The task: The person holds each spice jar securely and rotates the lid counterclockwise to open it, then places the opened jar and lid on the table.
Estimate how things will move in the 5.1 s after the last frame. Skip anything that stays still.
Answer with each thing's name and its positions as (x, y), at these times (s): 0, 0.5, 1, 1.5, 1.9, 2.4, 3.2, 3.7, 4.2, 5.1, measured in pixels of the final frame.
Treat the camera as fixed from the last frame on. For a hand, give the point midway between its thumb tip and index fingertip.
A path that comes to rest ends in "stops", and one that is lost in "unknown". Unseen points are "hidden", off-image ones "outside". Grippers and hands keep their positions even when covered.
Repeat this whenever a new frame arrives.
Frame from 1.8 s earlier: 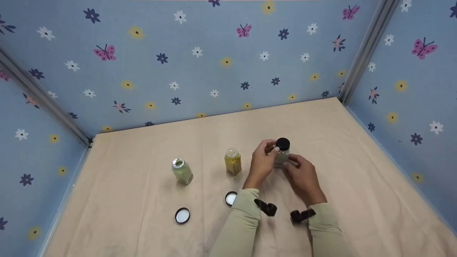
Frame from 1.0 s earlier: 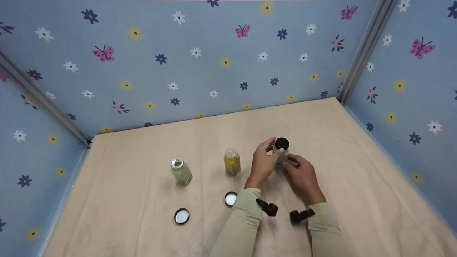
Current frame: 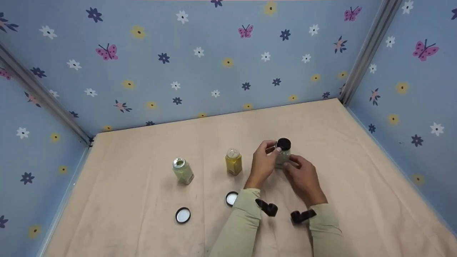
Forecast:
black jar lid with white liner: (283, 143) (284, 144) (284, 144) (284, 144) (283, 143) (284, 142) (278, 141) (271, 148) (272, 155) (269, 166)
left hand: (273, 142) (276, 141) (275, 142) (276, 140) (277, 139) (278, 138) (271, 138) (266, 144) (266, 152) (264, 163)

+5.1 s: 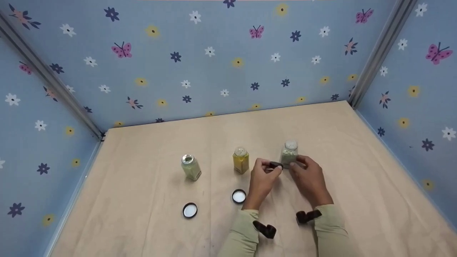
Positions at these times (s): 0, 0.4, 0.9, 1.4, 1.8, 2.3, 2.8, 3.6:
black jar lid with white liner: (276, 165) (274, 166) (275, 168) (276, 169) (277, 174) (278, 180) (279, 184) (281, 187)
left hand: (272, 162) (273, 163) (274, 165) (275, 164) (275, 168) (275, 175) (276, 180) (276, 182)

